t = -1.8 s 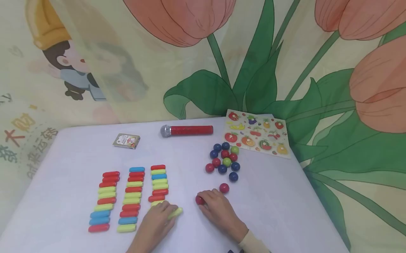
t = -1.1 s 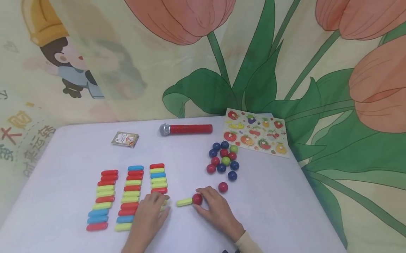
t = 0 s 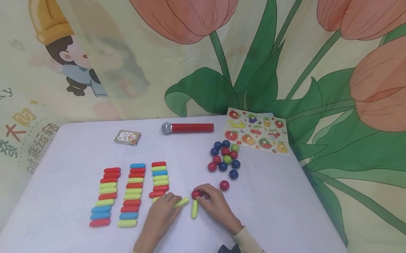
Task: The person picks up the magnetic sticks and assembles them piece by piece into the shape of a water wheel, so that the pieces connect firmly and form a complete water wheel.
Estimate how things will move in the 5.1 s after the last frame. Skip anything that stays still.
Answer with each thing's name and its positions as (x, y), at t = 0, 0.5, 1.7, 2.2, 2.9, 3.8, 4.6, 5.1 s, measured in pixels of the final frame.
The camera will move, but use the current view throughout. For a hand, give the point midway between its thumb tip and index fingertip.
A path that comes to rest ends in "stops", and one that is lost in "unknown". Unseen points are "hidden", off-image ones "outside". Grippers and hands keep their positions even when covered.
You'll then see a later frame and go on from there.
yellow-green magnetic stick: (195, 209) (195, 209) (205, 200) (204, 199) (206, 195) hidden (201, 189) (205, 185)
yellow-green magnetic stick: (181, 203) (183, 201) (194, 209) (195, 208) (200, 208) (201, 200) stops
yellow-green magnetic stick: (159, 200) (159, 200) (183, 200) (184, 199) (187, 204) (189, 209) stops
red magnetic stick: (157, 195) (157, 195) (157, 195) (157, 195) (158, 195) (182, 199) (182, 202) (183, 204)
left hand: (181, 206) (181, 204) (179, 205) (180, 203) (156, 198) (180, 204) (176, 200) (159, 194)

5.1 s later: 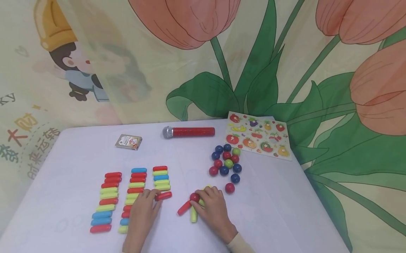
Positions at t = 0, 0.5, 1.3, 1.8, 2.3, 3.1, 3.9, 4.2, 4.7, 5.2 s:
yellow-green magnetic stick: (206, 189) (199, 187) (198, 185) (194, 182) (193, 183) (190, 183) (187, 184) (186, 182) stops
yellow-green magnetic stick: (202, 202) hidden hidden hidden (205, 188) (202, 185) (199, 184) stops
yellow-green magnetic stick: (193, 214) (200, 214) (202, 204) (203, 201) (202, 201) (202, 198) (204, 197) stops
red magnetic stick: (185, 208) (189, 212) (192, 212) (198, 210) (198, 210) (200, 209) stops
red magnetic stick: (164, 196) (178, 200) (182, 201) (185, 206) (185, 206) (187, 207) (187, 208) hidden hidden hidden
yellow-green magnetic stick: (162, 188) (162, 188) (162, 188) (162, 188) (162, 187) (177, 197) (181, 198) (179, 197) (176, 196) (175, 197)
red magnetic ball: (230, 188) (230, 188) (230, 188) (230, 188) (230, 188) (230, 188) (228, 189) (227, 190) (221, 193) (218, 196)
left hand: (161, 198) (175, 203) (178, 206) (174, 200) (160, 190) (173, 199) (180, 197) (198, 194) (206, 198) (205, 198)
right hand: (191, 199) (191, 199) (192, 198) (193, 197) (192, 198) (192, 197) (208, 186) (222, 190) (216, 194) (213, 196)

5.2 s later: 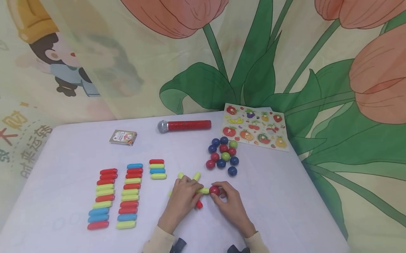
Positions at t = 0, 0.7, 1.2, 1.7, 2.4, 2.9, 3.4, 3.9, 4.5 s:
yellow-green magnetic stick: (181, 176) hidden hidden (176, 182) (180, 173) (180, 173) (195, 176) (199, 182) (202, 184)
yellow-green magnetic stick: (196, 178) (196, 179) (195, 177) (204, 184) (201, 190) (201, 188) (199, 188) (195, 195) (197, 199)
yellow-green magnetic stick: (202, 190) (203, 192) (203, 190) (200, 201) hidden hidden (188, 200) hidden hidden
red magnetic stick: hidden hidden hidden hidden (171, 184) (170, 184) (173, 179) (175, 174) (177, 175)
yellow-green magnetic stick: (171, 193) hidden hidden hidden hidden hidden (180, 173) (189, 172) (190, 172)
red magnetic ball: (214, 191) (214, 193) (214, 189) (208, 210) (189, 214) (190, 213) (190, 214) hidden hidden
dark blue magnetic ball: (232, 171) (232, 171) (225, 177) (219, 180) (211, 188) (210, 190) (211, 191) (203, 206) (203, 207)
red magnetic ball: (210, 164) (210, 164) (210, 164) (210, 164) (210, 164) (210, 164) (209, 165) (209, 172) (214, 182)
left hand: (202, 192) (196, 184) (194, 182) (202, 186) (199, 190) (198, 187) (189, 185) (190, 185) (200, 185)
right hand: (210, 191) (229, 173) (221, 177) (216, 180) (208, 188) (209, 187) (205, 172) (206, 175) (210, 183)

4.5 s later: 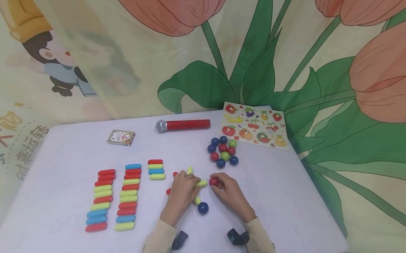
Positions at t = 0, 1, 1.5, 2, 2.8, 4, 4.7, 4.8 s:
yellow-green magnetic stick: (201, 184) (202, 188) (202, 196) (200, 199) (201, 204) (198, 204) hidden hidden
yellow-green magnetic stick: (197, 200) (195, 200) (191, 202) hidden hidden hidden (180, 193) (179, 193)
yellow-green magnetic stick: hidden hidden hidden hidden (176, 188) hidden (189, 175) (188, 175)
red magnetic stick: hidden hidden (164, 193) (182, 177) (182, 177) (190, 177) (201, 174) (201, 174)
red magnetic stick: (176, 175) (182, 176) (192, 175) (196, 176) (198, 175) (202, 181) (211, 186) (211, 186)
yellow-green magnetic stick: (190, 172) (193, 176) (201, 180) (204, 183) (207, 186) (207, 191) (210, 200) (210, 200)
red magnetic ball: hidden hidden hidden (165, 188) (168, 188) (172, 180) (185, 169) (185, 168)
dark blue magnetic ball: (203, 208) (201, 212) (188, 216) (182, 215) hidden hidden (172, 195) (171, 195)
red magnetic ball: (214, 182) (214, 189) (213, 204) (208, 209) (207, 213) (200, 219) hidden hidden
dark blue magnetic ball: (221, 163) (217, 165) (216, 168) (220, 177) (219, 183) (219, 192) (218, 206) (218, 206)
red magnetic ball: (214, 157) (214, 157) (214, 157) (214, 157) (214, 157) (218, 167) (227, 181) (226, 181)
left hand: (199, 185) (191, 187) (194, 188) (195, 188) (205, 188) (198, 191) (210, 187) (210, 186)
right hand: (210, 183) (216, 169) (213, 169) (217, 178) (218, 183) (212, 171) (220, 182) (220, 182)

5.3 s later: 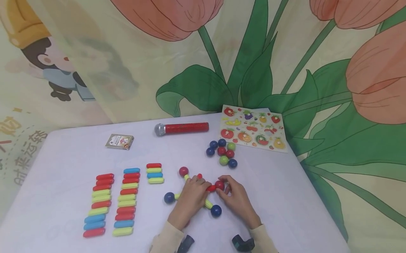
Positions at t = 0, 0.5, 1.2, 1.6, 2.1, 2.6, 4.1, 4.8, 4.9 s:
red magnetic ball: hidden (196, 193) (192, 196) hidden hidden hidden (191, 198) stops
red magnetic stick: (199, 177) (198, 181) (200, 187) (203, 185) (205, 188) (205, 190) hidden hidden hidden
red magnetic stick: (210, 188) (208, 189) (204, 199) (207, 201) (207, 201) (206, 201) hidden hidden hidden
yellow-green magnetic stick: (208, 204) (205, 202) (198, 209) (201, 212) (200, 212) (199, 211) (197, 214) stops
red magnetic ball: (184, 171) (184, 171) (192, 171) stops
dark blue magnetic ball: (169, 198) (167, 198) (166, 188) stops
red magnetic ball: hidden (187, 221) (175, 217) (169, 215) (168, 215) hidden (167, 217) stops
dark blue magnetic ball: (216, 211) (216, 210) (206, 221) (205, 222) (205, 223) (205, 223) (204, 227) stops
red magnetic ball: (219, 186) (219, 186) (217, 202) (217, 202) (217, 204) (218, 204) hidden hidden hidden
dark blue magnetic ball: (233, 164) (232, 164) (225, 177) (220, 183) (217, 183) stops
yellow-green magnetic stick: (156, 181) (156, 181) (156, 181) (156, 181) (156, 181) (156, 181) (156, 180) (174, 176) (178, 176)
left hand: (209, 190) (197, 191) (195, 196) (203, 190) (204, 191) (200, 190) (155, 183) (174, 179) (177, 179)
right hand: (216, 186) (229, 168) (222, 178) (216, 184) (213, 183) (212, 185) (187, 200) stops

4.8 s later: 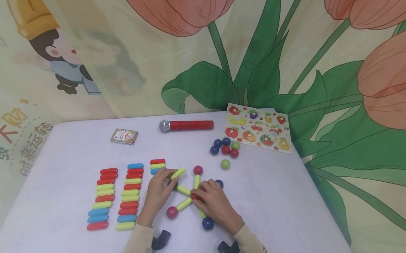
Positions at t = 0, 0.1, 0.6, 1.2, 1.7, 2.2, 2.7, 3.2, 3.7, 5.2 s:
yellow-green magnetic stick: (184, 204) (184, 204) (184, 204) (184, 204) (184, 204) (184, 204) (184, 204) (184, 210) (192, 216) (192, 216)
yellow-green magnetic stick: (183, 190) (183, 190) (183, 190) (183, 190) (183, 190) (183, 190) (183, 190) (183, 194) (184, 202) (183, 204)
yellow-green magnetic stick: (197, 183) (197, 183) (197, 183) (197, 183) (197, 183) (197, 183) (197, 183) (194, 186) (190, 189) (190, 191)
red magnetic ball: (198, 170) (198, 170) (198, 170) (194, 173) (194, 173) (194, 173) (194, 173) (194, 174) (185, 178) (182, 178)
dark blue magnetic ball: (173, 186) (173, 186) (173, 185) (173, 184) (174, 185) (172, 186) (172, 186) (171, 187) (170, 203) (170, 205)
red magnetic ball: (172, 212) (172, 212) (172, 212) (172, 212) (172, 212) (172, 212) (172, 212) (172, 219) (186, 231) (187, 232)
dark blue magnetic ball: (208, 223) (208, 223) (208, 223) (208, 223) (208, 223) (208, 223) (208, 223) (208, 229) hidden (220, 218)
red magnetic ball: hidden hidden hidden (219, 210) (219, 210) (219, 210) (219, 210) (221, 202) (223, 195) (220, 193)
dark blue magnetic ball: (219, 184) (219, 184) (219, 184) (219, 184) (219, 184) (219, 184) (219, 184) (217, 187) (210, 178) (207, 177)
yellow-green magnetic stick: (178, 174) (182, 174) (183, 177) (182, 178) (183, 179) (184, 180) (184, 180) (184, 181) (178, 191) hidden
light blue magnetic stick: (157, 171) (157, 171) (157, 171) (157, 171) (157, 171) (158, 171) (165, 171) (181, 176) (177, 181) (194, 178)
left hand: (177, 176) (181, 176) (182, 180) (182, 180) (183, 181) (158, 170) (163, 173) (178, 180) (176, 184) (191, 179)
right hand: (190, 198) (190, 199) (194, 188) (192, 177) (190, 177) (199, 180) (208, 179) (195, 206) (194, 205) (208, 180)

